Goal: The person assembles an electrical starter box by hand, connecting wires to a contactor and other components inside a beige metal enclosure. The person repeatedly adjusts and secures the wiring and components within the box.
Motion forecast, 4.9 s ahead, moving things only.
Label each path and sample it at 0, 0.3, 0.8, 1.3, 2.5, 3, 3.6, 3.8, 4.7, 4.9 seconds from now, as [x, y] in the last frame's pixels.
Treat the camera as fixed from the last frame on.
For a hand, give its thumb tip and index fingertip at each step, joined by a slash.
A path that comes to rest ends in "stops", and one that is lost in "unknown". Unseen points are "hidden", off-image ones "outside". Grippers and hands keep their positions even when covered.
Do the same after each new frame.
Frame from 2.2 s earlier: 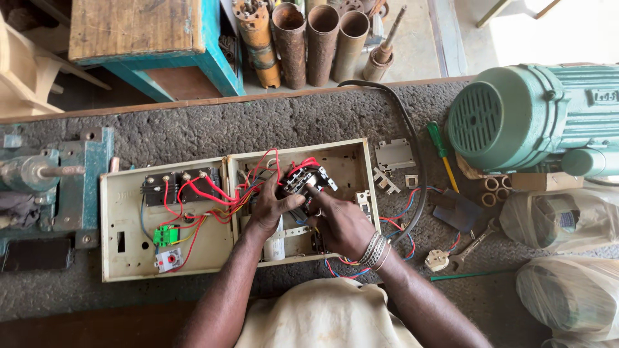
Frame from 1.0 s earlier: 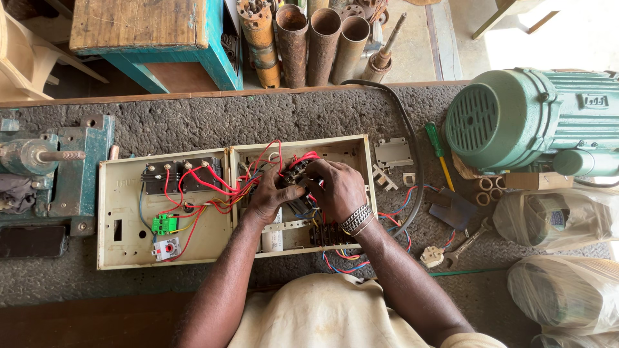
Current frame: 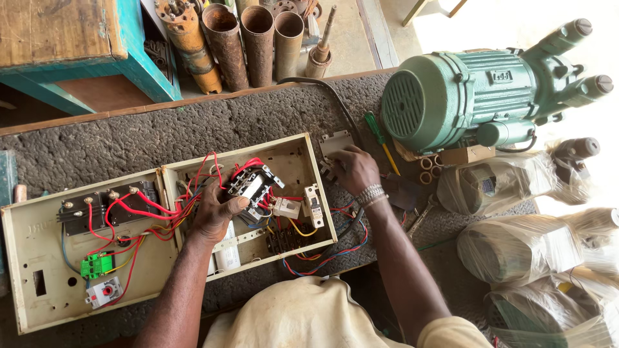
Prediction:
right hand: [335, 161]/[331, 155] [322, 158]/[312, 149] [315, 169]/[317, 160] [269, 202]/[268, 197] [265, 202]/[264, 193] [266, 202]/[266, 193] [264, 201]/[262, 191] [268, 199]/[269, 189] [331, 182]/[339, 175] [329, 182]/[336, 177]

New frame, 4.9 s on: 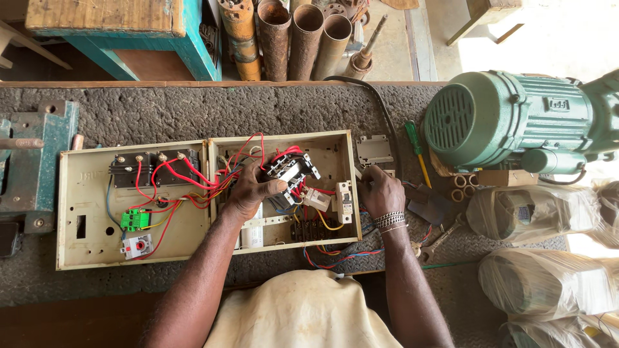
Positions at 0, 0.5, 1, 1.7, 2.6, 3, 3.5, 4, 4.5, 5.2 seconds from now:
beige notched plastic contact carrier: [361, 174] [378, 163] [369, 192] [353, 208] [351, 215] [365, 216] [365, 211] [341, 180] [353, 173] [359, 176]
right hand: [358, 182]/[365, 178] [374, 174]/[386, 160] [397, 201]/[364, 167] [363, 193]/[351, 187] [363, 227]/[351, 190] [372, 228]/[359, 192] [375, 225]/[361, 189] [347, 186]/[348, 166] [359, 176]/[358, 160] [366, 182]/[365, 168]

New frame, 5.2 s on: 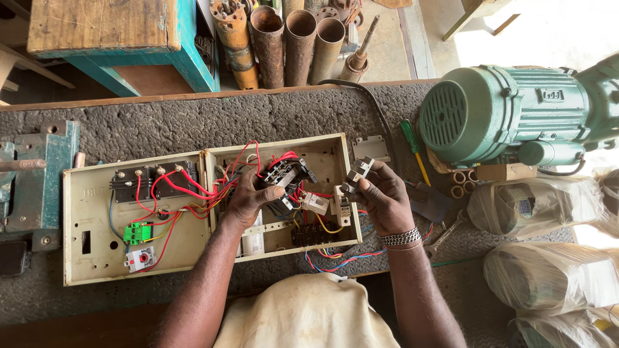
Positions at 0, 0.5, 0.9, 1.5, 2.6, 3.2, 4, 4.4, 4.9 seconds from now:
black contactor with red wires: [285, 179] [286, 177] [289, 178] [286, 177] [285, 178] [278, 176] [272, 168] stops
beige notched plastic contact carrier: [356, 176] [370, 173] [373, 180] hidden [371, 182] stops
white contactor coil: [314, 203] [314, 203] [314, 203] [312, 203] [306, 206] [302, 197] [300, 185] [294, 179] [292, 178]
right hand: [363, 181]/[361, 167] [372, 175]/[374, 160] [377, 183]/[377, 171] [330, 218]/[323, 204] [315, 218]/[314, 201] [308, 211]/[313, 189] [302, 199]/[317, 177] [297, 196]/[310, 173] [297, 196]/[306, 170]

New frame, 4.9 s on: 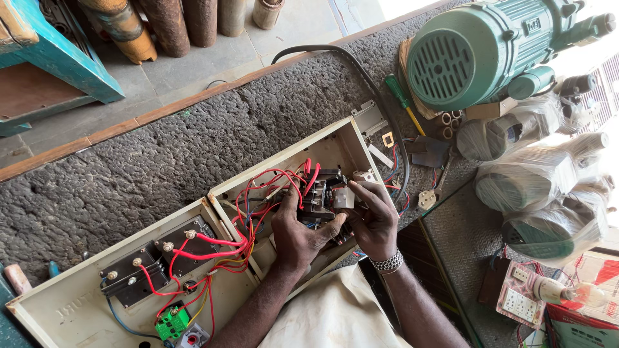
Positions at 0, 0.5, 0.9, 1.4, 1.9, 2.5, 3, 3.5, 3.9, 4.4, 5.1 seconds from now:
white contactor coil: [342, 197] [341, 198] [339, 198] [337, 196] [338, 194] [334, 194] [327, 190] [327, 190] [332, 196] [341, 199] [341, 191]
left hand: [345, 215]/[313, 181] [344, 216]/[308, 179] [344, 216]/[307, 178] [347, 219]/[302, 174] [347, 217]/[297, 175] [348, 217]/[295, 173] [333, 214]/[304, 173] [328, 209]/[308, 180] [329, 212]/[309, 176] [331, 209]/[308, 173] [325, 194]/[307, 175]
right hand: [344, 210]/[351, 182] [344, 212]/[351, 183] [343, 210]/[350, 184] [345, 209]/[345, 183] [343, 208]/[346, 180] [349, 204]/[339, 181] [339, 199]/[342, 173] [335, 198]/[339, 178] [345, 217]/[337, 195] [349, 206]/[339, 192] [347, 201]/[337, 171]

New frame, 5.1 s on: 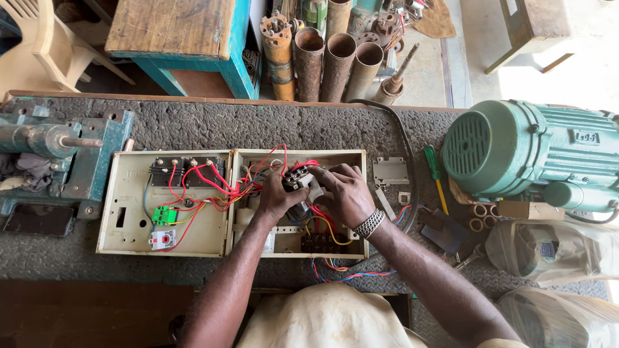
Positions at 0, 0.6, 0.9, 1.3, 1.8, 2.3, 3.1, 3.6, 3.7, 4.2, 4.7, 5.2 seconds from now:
small square metal plate: [404, 197] [404, 197] [404, 197] [404, 197] hidden hidden [401, 195] [361, 187] [336, 192] [312, 192] stops
right hand: [318, 203]/[310, 165] [331, 197]/[332, 169] [419, 177]/[417, 166] [414, 199]/[410, 187] [378, 197]/[386, 187] [377, 198]/[384, 186] [400, 195]/[403, 188] [369, 194]/[370, 193] [344, 204]/[343, 199] [316, 205]/[317, 181] [318, 192]/[317, 189] [318, 188]/[322, 178]

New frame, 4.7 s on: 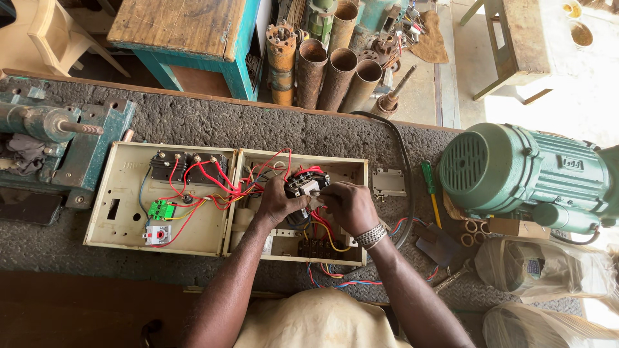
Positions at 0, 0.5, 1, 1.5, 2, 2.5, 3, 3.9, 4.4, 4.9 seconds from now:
right hand: [324, 197]/[323, 194] [324, 192]/[328, 183] [323, 193]/[321, 183] [323, 190]/[322, 183] [318, 198]/[319, 183] [316, 197]/[319, 184] [314, 200]/[315, 191] [317, 217]/[312, 188] [316, 225]/[314, 186] [318, 228]/[314, 187]

